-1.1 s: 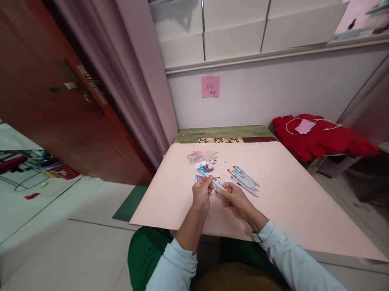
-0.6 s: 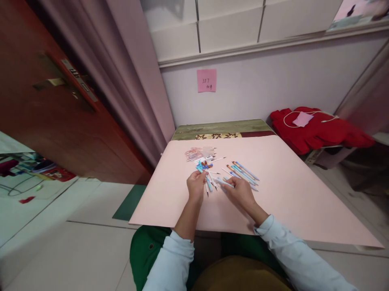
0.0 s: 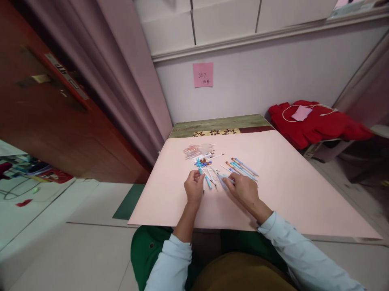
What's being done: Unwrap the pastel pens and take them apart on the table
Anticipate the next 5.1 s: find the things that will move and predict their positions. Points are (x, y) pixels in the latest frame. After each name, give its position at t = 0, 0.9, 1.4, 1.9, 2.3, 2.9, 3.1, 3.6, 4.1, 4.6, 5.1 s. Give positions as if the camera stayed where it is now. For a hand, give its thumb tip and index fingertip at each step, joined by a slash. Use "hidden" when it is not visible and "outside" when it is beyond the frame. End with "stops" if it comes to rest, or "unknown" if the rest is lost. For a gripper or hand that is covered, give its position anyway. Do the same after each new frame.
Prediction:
light blue pen: (224, 181) (222, 195) (222, 195) hidden hidden hidden hidden hidden hidden hidden hidden
lavender pen: (237, 174) (237, 174) (241, 177) (218, 182) (216, 186) (217, 180) (216, 181) (223, 179) (224, 180) (224, 183) (219, 188)
left hand: (204, 175)/(201, 173) (206, 186)/(202, 181) (219, 193)/(222, 192) (214, 180)/(213, 177) (212, 176)/(213, 179) (211, 172)/(211, 175) (210, 171)/(210, 174) (207, 171)/(205, 172) (205, 172)/(202, 170) (203, 173)/(200, 170) (193, 179)/(192, 173)
right hand: (226, 179)/(231, 183) (239, 180)/(241, 179) (249, 183)/(252, 184) (225, 186)/(223, 187) (220, 185)/(218, 197) (217, 182)/(220, 186) (218, 177)/(219, 187) (223, 181)/(227, 184) (223, 180)/(226, 183) (227, 178)/(229, 181) (225, 179)/(228, 177)

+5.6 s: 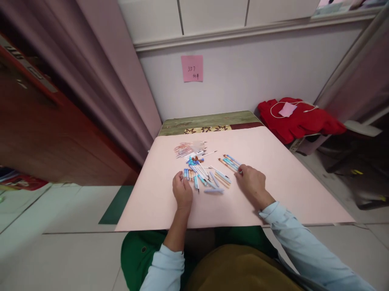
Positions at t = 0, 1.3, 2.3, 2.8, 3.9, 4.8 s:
peach pen with brown top: (230, 168) (233, 167) (209, 166) (206, 170) (211, 174) (217, 179)
left hand: (184, 179)/(183, 172) (212, 172)/(217, 173) (206, 161)/(206, 163) (205, 164)/(199, 161) (197, 167)/(188, 160) (199, 172)/(194, 168)
right hand: (238, 173)/(240, 173) (237, 173)/(236, 174) (212, 170)/(212, 178) (209, 170)/(212, 179) (213, 174)/(218, 181) (219, 181)/(221, 181)

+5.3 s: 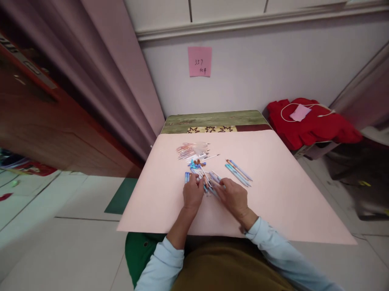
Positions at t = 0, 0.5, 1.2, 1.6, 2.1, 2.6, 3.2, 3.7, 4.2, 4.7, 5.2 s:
turquoise pen with brown top: (238, 171) (236, 170) (208, 179) (207, 180) (210, 181) (216, 182) (213, 185) hidden hidden hidden hidden
aqua pen with blue top: (236, 175) (236, 175) (236, 175) (236, 175) (236, 175) (236, 175) (236, 175) (236, 173) (209, 181) (207, 183) (206, 182)
left hand: (202, 179)/(200, 176) (200, 176)/(199, 177) (208, 176)/(208, 175) (206, 174)/(206, 175) (205, 172)/(204, 173) (204, 176)/(201, 175) (204, 178)/(198, 172) (196, 175)/(194, 174) (212, 177)/(211, 174) (207, 175)/(208, 174) (206, 173)/(207, 176)
right hand: (219, 186)/(223, 187) (242, 179)/(245, 181) (214, 182)/(211, 193) (210, 186)/(212, 193) (213, 180)/(215, 186) (218, 183)/(219, 181) (214, 183)/(217, 183) (243, 178)/(246, 180) (215, 184)/(217, 190) (213, 184)/(210, 190) (210, 185)/(212, 192)

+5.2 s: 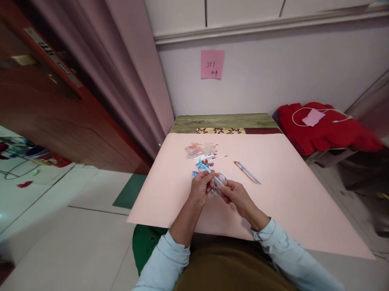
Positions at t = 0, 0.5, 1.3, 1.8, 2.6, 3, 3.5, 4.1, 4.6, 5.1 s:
aqua pen with blue top: (216, 179) (219, 180) (224, 178) (222, 181) (221, 184) hidden hidden hidden hidden hidden
peach pen with brown top: (246, 173) (246, 173) (246, 173) (246, 173) (246, 173) (244, 169) (228, 174) (214, 182) stops
left hand: (215, 172)/(215, 175) (216, 170)/(205, 162) (212, 166)/(203, 160) (211, 170)/(207, 162) (211, 180)/(206, 176) (208, 178)/(206, 177) (207, 173)/(206, 172) (212, 173)/(212, 175) (212, 173)/(201, 164) (210, 171)/(200, 162)
right hand: (219, 183)/(220, 191) (217, 182)/(223, 186) (221, 178)/(226, 181) (224, 179)/(229, 183) (221, 178)/(225, 179) (251, 176)/(253, 176) (234, 180)/(235, 183) (215, 184)/(215, 192) (215, 183)/(218, 189) (215, 180)/(218, 187)

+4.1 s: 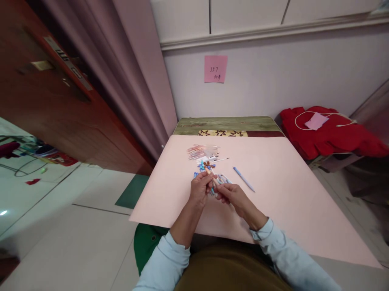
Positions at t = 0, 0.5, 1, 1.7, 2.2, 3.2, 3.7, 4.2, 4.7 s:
peach pen with brown top: (215, 183) (215, 183) (216, 182) (223, 180) (227, 183) hidden hidden hidden hidden
periwinkle blue pen: (244, 179) (244, 179) (244, 179) (244, 179) (244, 179) (244, 174) (238, 153) (229, 173) (217, 191)
left hand: (214, 174)/(213, 176) (213, 174)/(202, 165) (212, 172)/(202, 164) (211, 171)/(204, 163) (210, 173)/(206, 165) (206, 172)/(205, 168) (210, 172)/(209, 171) (222, 171)/(222, 169) (216, 170)/(217, 175)
right hand: (216, 185)/(216, 193) (216, 184)/(219, 190) (216, 181)/(219, 188) (223, 179)/(225, 183) (230, 181)/(232, 184) (246, 178)/(250, 182) (242, 155)/(242, 156) (233, 176)/(232, 182) (220, 183)/(216, 192)

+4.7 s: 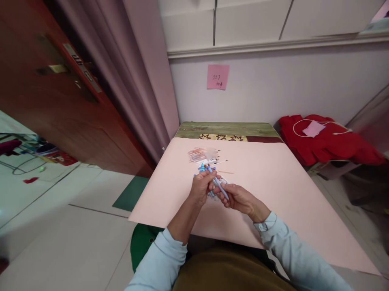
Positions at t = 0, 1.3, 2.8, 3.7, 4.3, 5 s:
white pen refill: (221, 162) (221, 162) (221, 162) (218, 162) (216, 162) (222, 170)
left hand: (217, 172)/(218, 176) (211, 167)/(202, 164) (209, 172)/(204, 168) (209, 184)/(200, 176) (205, 184)/(198, 176) (215, 191)/(199, 174)
right hand: (220, 184)/(217, 193) (219, 181)/(222, 182) (223, 171)/(222, 172) (222, 168)/(222, 170) (220, 165)/(220, 164) (234, 180)/(237, 164)

